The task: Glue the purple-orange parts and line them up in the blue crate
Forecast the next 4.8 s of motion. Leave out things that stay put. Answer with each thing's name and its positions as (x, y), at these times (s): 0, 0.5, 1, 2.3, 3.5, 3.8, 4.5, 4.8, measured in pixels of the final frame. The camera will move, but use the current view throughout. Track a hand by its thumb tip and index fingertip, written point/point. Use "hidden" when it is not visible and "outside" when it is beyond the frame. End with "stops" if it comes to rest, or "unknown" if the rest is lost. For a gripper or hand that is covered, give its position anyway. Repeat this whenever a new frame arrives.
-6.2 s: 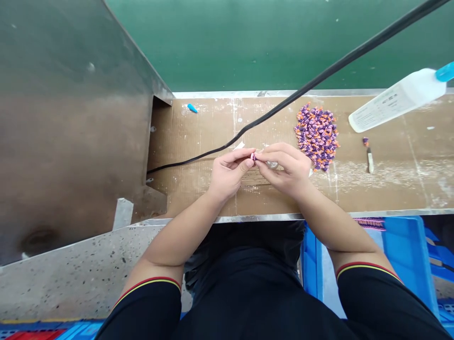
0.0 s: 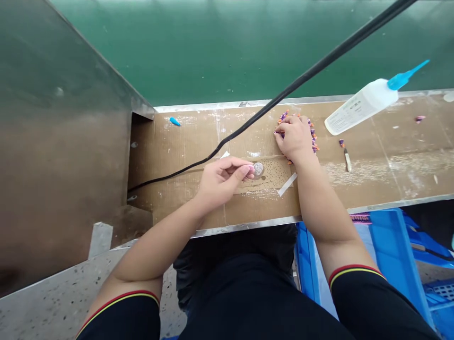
small purple-orange part: hidden (265, 145) (259, 162) (257, 170) (240, 162) stops
small pink round piece: (251, 169) (235, 161) (237, 161) (236, 161) (232, 159) (234, 160) (236, 162) (237, 162)
left hand: (254, 167)/(251, 171) (240, 159)/(239, 159) (241, 160)/(241, 161) (239, 161)/(240, 161) (234, 160)/(234, 160) (236, 161)/(237, 162) (238, 164)/(242, 164) (238, 166)/(242, 163)
right hand: (276, 134)/(274, 137) (265, 146)/(261, 144) (261, 161)/(255, 164) (258, 168)/(257, 171) (241, 165)/(237, 164) (240, 166)/(238, 166) stops

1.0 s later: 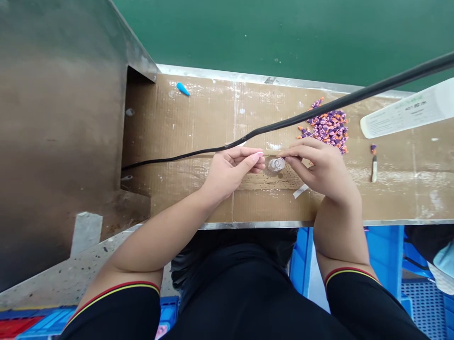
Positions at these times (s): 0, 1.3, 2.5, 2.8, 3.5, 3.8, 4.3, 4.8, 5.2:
small purple-orange part: (284, 158) (278, 166) (267, 157) (266, 157) (267, 158) (267, 159) (270, 159) (283, 161) (284, 208)
small pink round piece: (260, 154) (259, 154) (259, 153) (260, 154) (263, 157) (264, 158) (268, 158) (278, 159) (280, 208)
left hand: (269, 155)/(263, 154) (264, 155)/(262, 154) (263, 154)/(260, 153) (265, 157)/(263, 156) (269, 162)/(270, 160) (266, 163)/(271, 160) (269, 169)/(274, 160) (266, 165)/(270, 150) (262, 162)/(268, 158)
right hand: (287, 157)/(278, 159) (281, 165)/(277, 168) (266, 161)/(263, 159) (265, 161)/(262, 161) (266, 162)/(264, 164) (267, 162)/(264, 166) (270, 161)/(268, 166) (282, 166)/(276, 165) (288, 207)/(274, 206)

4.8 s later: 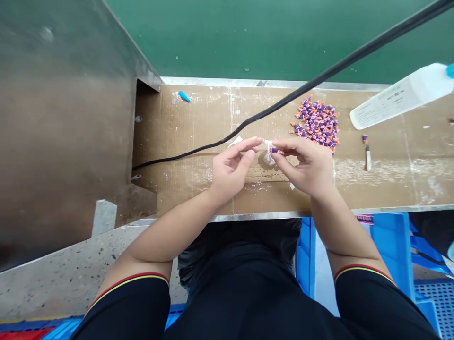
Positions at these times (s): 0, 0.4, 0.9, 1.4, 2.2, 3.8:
white glue bottle with blue nozzle: (401, 96) (401, 96) (401, 96) (401, 96) (401, 96) (288, 214)
small purple-orange part: (274, 150) (281, 198) (371, 212) (342, 227) (338, 225) hidden
small pink round piece: (270, 149) (277, 199) hidden hidden hidden hidden
left hand: (257, 152)/(261, 141) (254, 151)/(261, 149) (256, 149)/(258, 146) (256, 151)/(257, 144) (259, 151)/(259, 145) (249, 147)/(259, 148)
right hand: (274, 155)/(268, 155) (285, 197)/(271, 196) (363, 211)/(359, 208) (341, 222)/(340, 226) (337, 219)/(337, 225) (276, 203)/(280, 192)

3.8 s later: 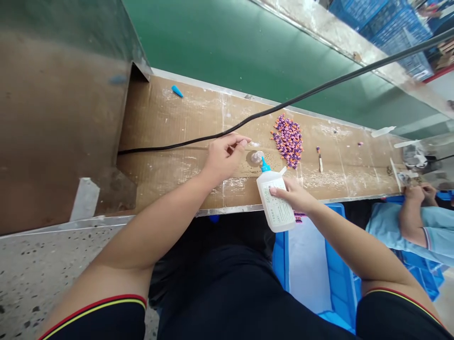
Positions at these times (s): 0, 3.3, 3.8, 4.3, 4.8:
white glue bottle with blue nozzle: (275, 200) (326, 125) stops
small purple-orange part: hidden (264, 149) (260, 153) (265, 150) (281, 140)
right hand: (266, 191)/(265, 186) (267, 150)/(261, 151) (263, 154)/(258, 157) (267, 150)/(264, 151) (284, 140)/(281, 140)

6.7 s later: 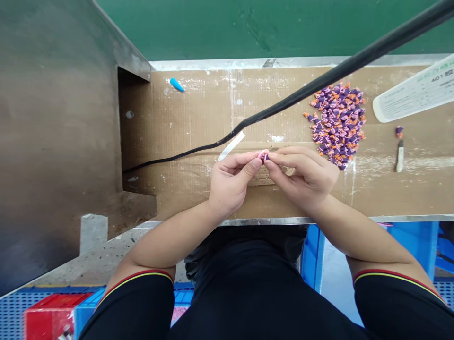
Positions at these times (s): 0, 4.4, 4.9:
right hand: (265, 159)/(266, 162) (316, 115)/(315, 116) (306, 119)/(303, 112)

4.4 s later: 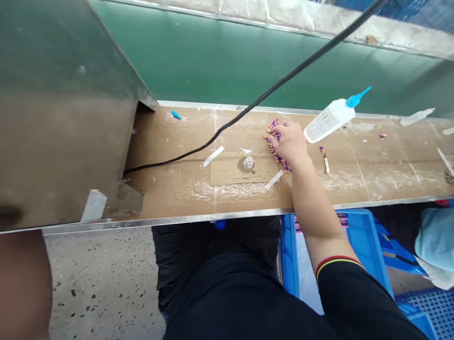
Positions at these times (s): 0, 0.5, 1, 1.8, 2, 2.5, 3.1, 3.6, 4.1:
small purple-orange part: hidden (266, 132) (253, 155) (250, 159) (252, 156) (249, 155) (239, 154) stops
right hand: (270, 137)/(271, 138) (263, 138)/(261, 134) (256, 157)/(254, 159) (253, 158)/(250, 162) (254, 156)/(251, 158) (252, 155)/(249, 156) (240, 156)/(237, 155) stops

